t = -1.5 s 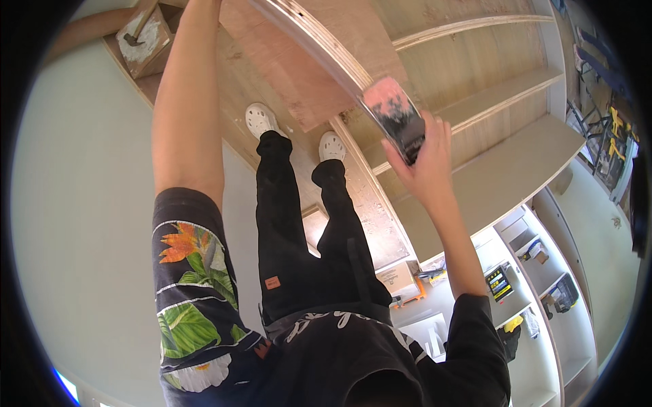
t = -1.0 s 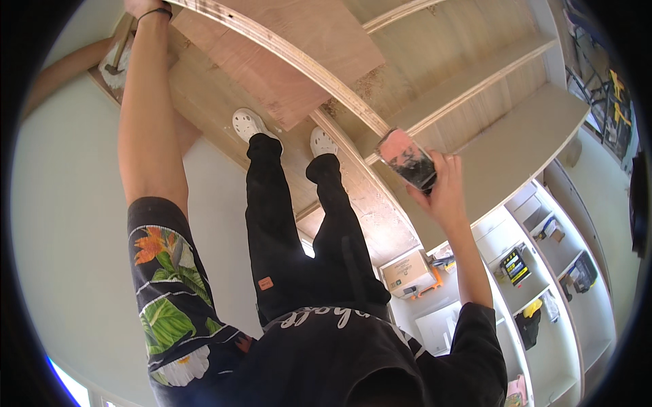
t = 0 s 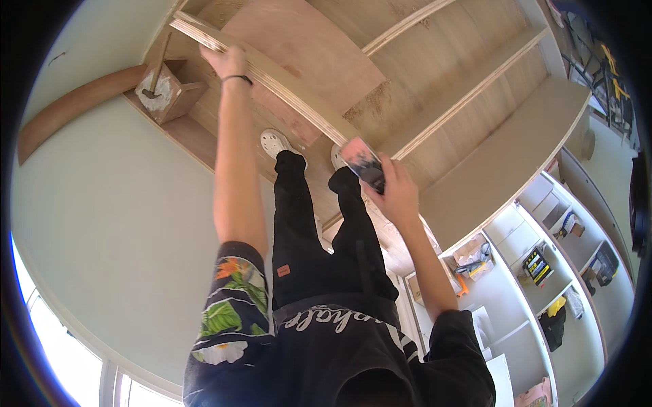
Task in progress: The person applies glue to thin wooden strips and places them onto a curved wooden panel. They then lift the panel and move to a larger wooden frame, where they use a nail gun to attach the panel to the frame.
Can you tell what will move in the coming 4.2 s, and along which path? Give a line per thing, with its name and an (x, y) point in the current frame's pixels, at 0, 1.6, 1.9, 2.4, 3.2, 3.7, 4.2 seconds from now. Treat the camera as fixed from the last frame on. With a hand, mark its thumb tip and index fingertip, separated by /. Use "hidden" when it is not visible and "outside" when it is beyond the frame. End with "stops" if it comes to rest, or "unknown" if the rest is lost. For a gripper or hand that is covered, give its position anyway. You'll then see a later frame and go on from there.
curved metal hand plane: (365, 165) (387, 232) (389, 231) (386, 232) (390, 214) (378, 192) (380, 192)
left hand: (236, 46)/(204, 38) (326, 124)/(270, 115) (361, 170)/(350, 144) (372, 179)/(369, 175) (356, 192)/(371, 160) (364, 202)/(392, 180) (365, 199)/(389, 175)
right hand: (366, 189)/(381, 154) (393, 212)/(382, 217) (397, 214)/(382, 217) (395, 218)/(380, 219) (406, 199)/(400, 177) (396, 168)/(389, 159) (375, 200)/(413, 176)

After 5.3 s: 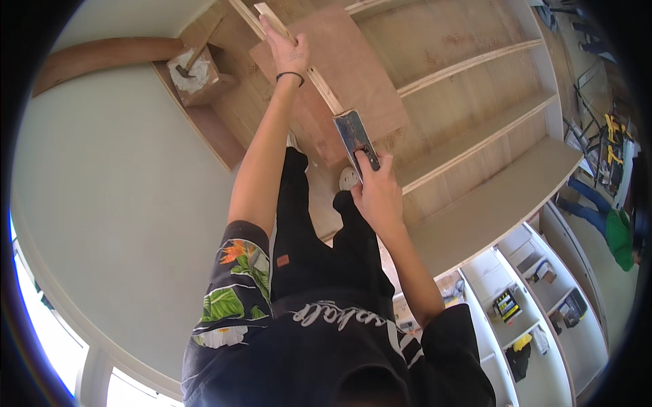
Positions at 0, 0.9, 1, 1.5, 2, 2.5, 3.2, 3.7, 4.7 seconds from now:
curved metal hand plane: (358, 146) (366, 156) (361, 159) (361, 161) (328, 97) (309, 77) (277, 40) (293, 55) (285, 48)
curved plywood panel: (316, 81) (316, 82) (308, 83) (324, 90) (324, 89) (324, 93) (337, 105) (336, 98) (336, 95)
left hand: (302, 34)/(259, 18) (296, 26)/(260, 12) (281, 11)/(255, 7) (251, 3)/(267, 16) (252, 1)/(266, 8) (252, 3)/(267, 11) (258, 5)/(273, 12) stops
right hand: (360, 181)/(362, 149) (366, 178)/(381, 147) (364, 182)/(375, 146) (358, 180)/(373, 145) (327, 122)/(341, 84) (308, 102)/(319, 62) (279, 63)/(284, 24) (291, 77)/(299, 38) (284, 72)/(294, 33)

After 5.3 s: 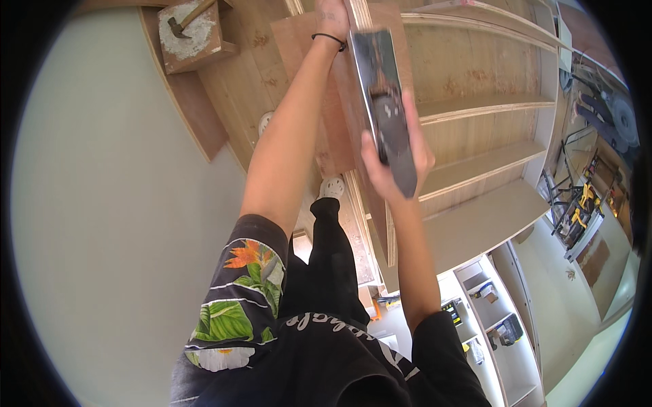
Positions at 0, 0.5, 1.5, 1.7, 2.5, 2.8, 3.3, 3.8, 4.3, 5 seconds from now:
curved metal hand plane: (383, 105) (380, 30) (387, 97) (381, 14) outside (442, 153) (423, 204) (416, 213) (410, 209) (431, 214)
curved plywood panel: (362, 122) (368, 132) (363, 124) (369, 127) (371, 121) (367, 125) (373, 129) (386, 124) (388, 122) (400, 124)
left hand: outside outside/(355, 5) outside/(359, 7) outside/(361, 6) outside/(367, 11) (402, 1)/(378, 3) outside outside outside outside
right hand: (369, 136)/(408, 93) (358, 63)/(399, 21) (366, 121)/(411, 77) (359, 38)/outside outside (430, 177)/(462, 146) (405, 232)/(440, 204) (396, 248)/(435, 216) (398, 240)/(433, 208) (405, 240)/(457, 215)

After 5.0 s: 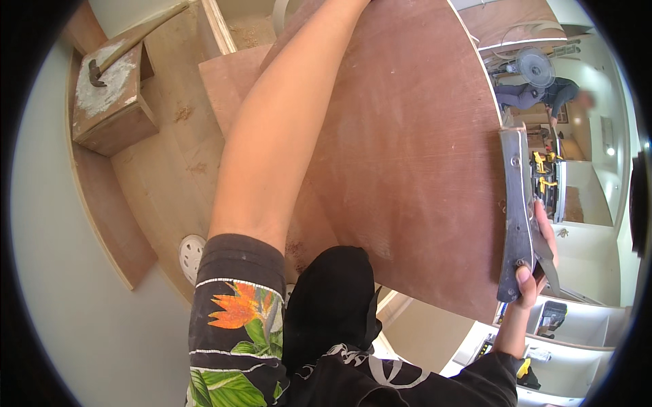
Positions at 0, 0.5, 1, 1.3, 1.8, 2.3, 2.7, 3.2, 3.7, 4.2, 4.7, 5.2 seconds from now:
curved metal hand plane: (520, 214) (494, 78) (468, 16) outside (503, 24) (441, 84) (309, 119) (306, 131) (437, 34) outside (467, 67) (457, 58)
curved plywood panel: (392, 153) (401, 153) (402, 150) (403, 154) (394, 152) (374, 165) (319, 181) (310, 181) (349, 153) (358, 157) (363, 159) (371, 164)
right hand: (522, 267)/(535, 198) (514, 97)/(505, 47) (480, 7)/outside outside (536, 28)/(506, 17) (433, 69)/(425, 96) (324, 121)/(331, 123) (311, 154)/(316, 123) (435, 17)/(443, 6) outside (449, 28)/(467, 17) outside

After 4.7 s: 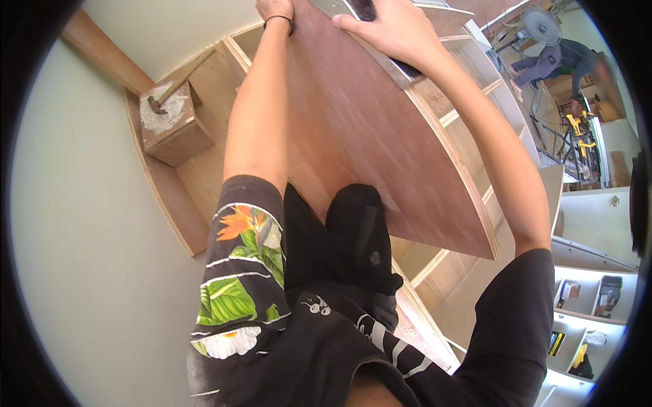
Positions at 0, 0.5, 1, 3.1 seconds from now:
curved metal hand plane: (377, 36) (376, 33) (409, 62) (500, 223)
curved plywood panel: (377, 137) (383, 140) (394, 141) hidden
right hand: (343, 21)/(367, 4) outside (356, 21)/(377, 8) (485, 260)/(520, 209)

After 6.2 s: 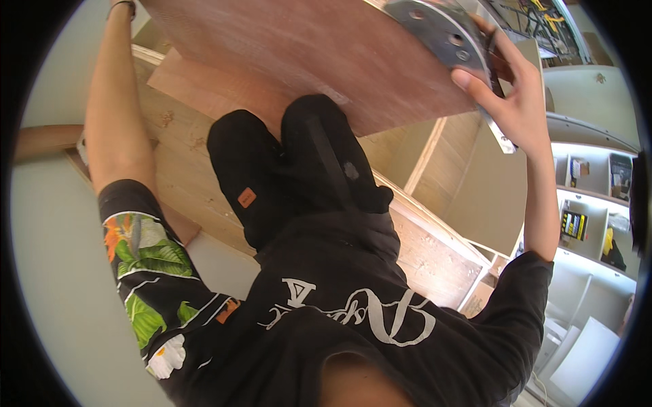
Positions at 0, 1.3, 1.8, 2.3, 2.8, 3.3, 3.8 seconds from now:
curved metal hand plane: (453, 51) (429, 46) (404, 30) (444, 49) (442, 53) (520, 81) (496, 76)
curved plywood panel: hidden (301, 45) (310, 58) (302, 58) (300, 54) (304, 59) (331, 50)
right hand: (458, 79)/(470, 28) (441, 76)/(448, 14) (343, 4)/outside (445, 71)/(447, 7) (467, 98)/(470, 40) (518, 111)/(530, 72) (507, 49)/(481, 38)

